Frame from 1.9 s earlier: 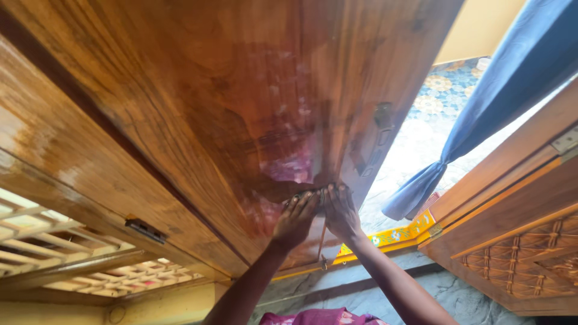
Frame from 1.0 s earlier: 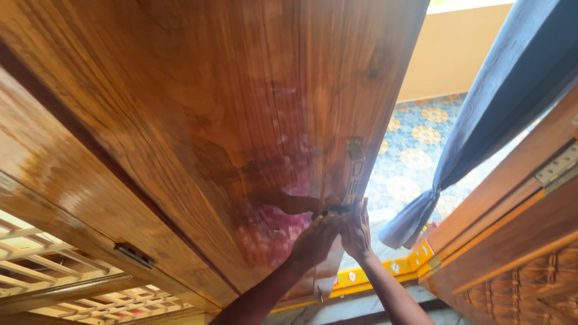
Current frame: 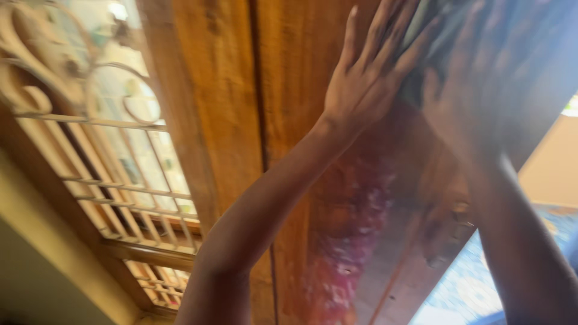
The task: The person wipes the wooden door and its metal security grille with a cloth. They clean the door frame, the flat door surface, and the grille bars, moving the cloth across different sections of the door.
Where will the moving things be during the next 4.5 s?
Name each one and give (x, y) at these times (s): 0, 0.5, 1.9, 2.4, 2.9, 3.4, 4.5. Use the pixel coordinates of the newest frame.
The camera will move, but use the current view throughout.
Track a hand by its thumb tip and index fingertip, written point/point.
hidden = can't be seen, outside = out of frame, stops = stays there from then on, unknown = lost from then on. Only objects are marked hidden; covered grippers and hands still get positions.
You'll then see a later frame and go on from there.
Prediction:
grey cloth: (435, 36) (191, 17) (249, 284) (229, 123) (253, 106) (283, 269) (387, 98)
left hand: (390, 62)/(425, 23) (170, 41)/(143, 1) (260, 300)/(244, 283) (240, 156)/(203, 122) (254, 118)/(238, 89) (285, 287)/(278, 265) (387, 95)/(366, 91)
right hand: (422, 69)/(479, 12) (202, 41)/outside (262, 299)/(250, 282) (233, 148)/(233, 114) unknown

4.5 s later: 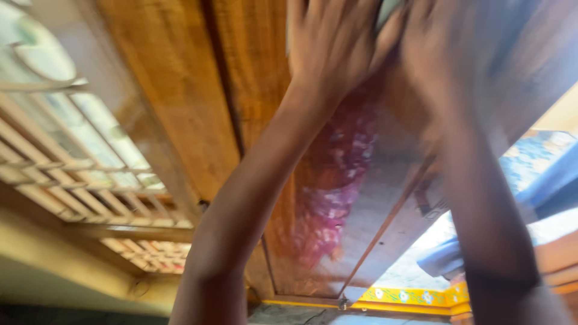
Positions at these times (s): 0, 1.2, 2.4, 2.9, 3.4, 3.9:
grey cloth: (393, 14) (379, 201) (545, 7) (515, 109) (422, 228) (352, 227)
left hand: (395, 10)/(362, 5) (365, 221)/(378, 203) outside (504, 154)/(551, 117) (424, 243)/(445, 225) (339, 247)/(347, 228)
right hand: outside (368, 219)/(384, 204) (545, 11)/outside (492, 142)/(530, 119) (421, 221)/(435, 209) (346, 242)/(359, 224)

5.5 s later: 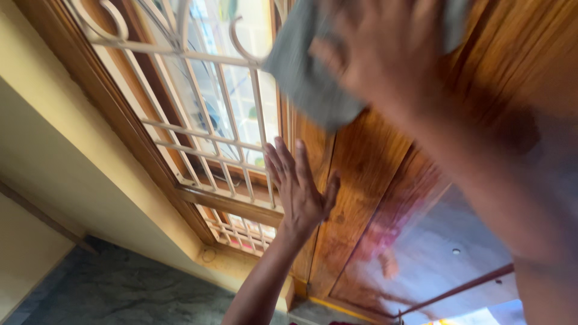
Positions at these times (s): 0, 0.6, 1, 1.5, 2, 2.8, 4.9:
grey cloth: (330, 68) (305, 215) (330, 244) (458, 276) (392, 252) (525, 247) outside
left hand: (336, 171)/(295, 144) (318, 265)/(305, 238) (328, 255)/(316, 244) (453, 296)/(443, 273) (394, 269)/(382, 248) (499, 265)/(529, 247) outside
right hand: (319, 49)/outside (301, 229)/(289, 208) (344, 258)/(332, 242) (472, 296)/(463, 280) (400, 264)/(390, 247) (514, 264)/(539, 251) outside

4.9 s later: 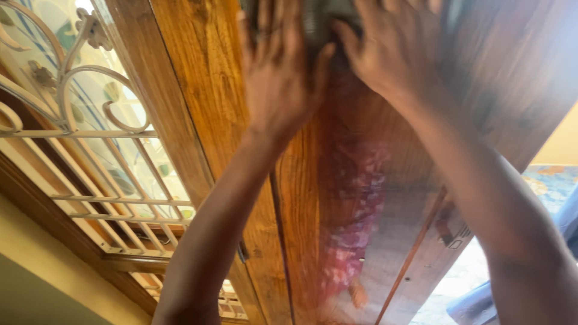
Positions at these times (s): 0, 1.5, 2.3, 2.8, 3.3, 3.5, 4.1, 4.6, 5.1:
grey cloth: (330, 23) outside (274, 240) (317, 157) (180, 104) (203, 155) (238, 260) (191, 284) (145, 267)
left hand: (332, 47)/outside (163, 35)/outside (268, 255)/(260, 236) (305, 187)/(298, 156) (176, 120)/(153, 89) (198, 185)/(180, 159) (237, 283)/(226, 261) (192, 299)/(183, 281) (141, 286)/(128, 271)
right hand: (352, 36)/outside (167, 42)/outside (275, 257)/(269, 239) (310, 176)/(318, 144) (168, 116)/(172, 78) (178, 183)/(176, 143) (232, 277)/(220, 257) (201, 290)/(183, 277) (150, 278)/(132, 267)

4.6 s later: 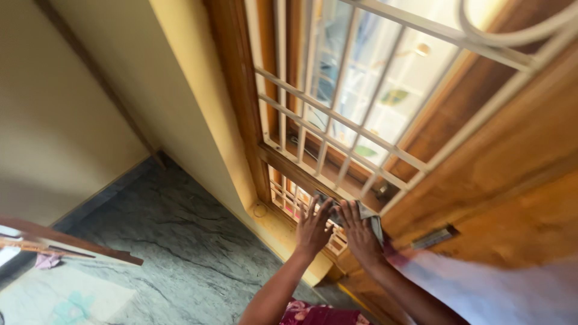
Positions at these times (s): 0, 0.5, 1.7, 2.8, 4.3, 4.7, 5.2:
grey cloth: (341, 213) (296, 164) outside (305, 184) outside (552, 223) outside
left hand: (335, 227)/(333, 205) (286, 180)/(280, 159) outside (296, 201)/(300, 186) outside (509, 241)/(535, 213) outside
right hand: (350, 226)/(341, 206) (296, 177)/(286, 158) unknown

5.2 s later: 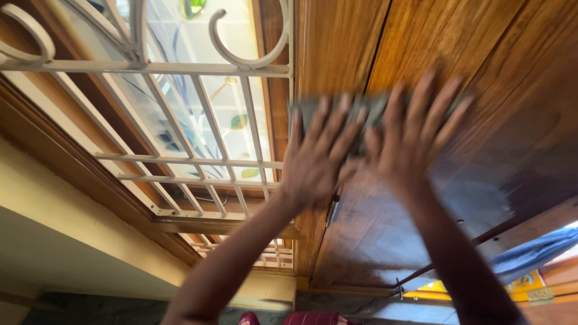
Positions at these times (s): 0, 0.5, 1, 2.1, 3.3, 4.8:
grey cloth: (370, 113) (390, 26) (359, 182) (315, 250) (262, 245) (239, 239)
left hand: (358, 161)/(355, 118) (380, 31)/(369, 2) (344, 210)/(354, 185) (295, 255)/(308, 245) (243, 263)/(252, 242) (226, 251)/(225, 230)

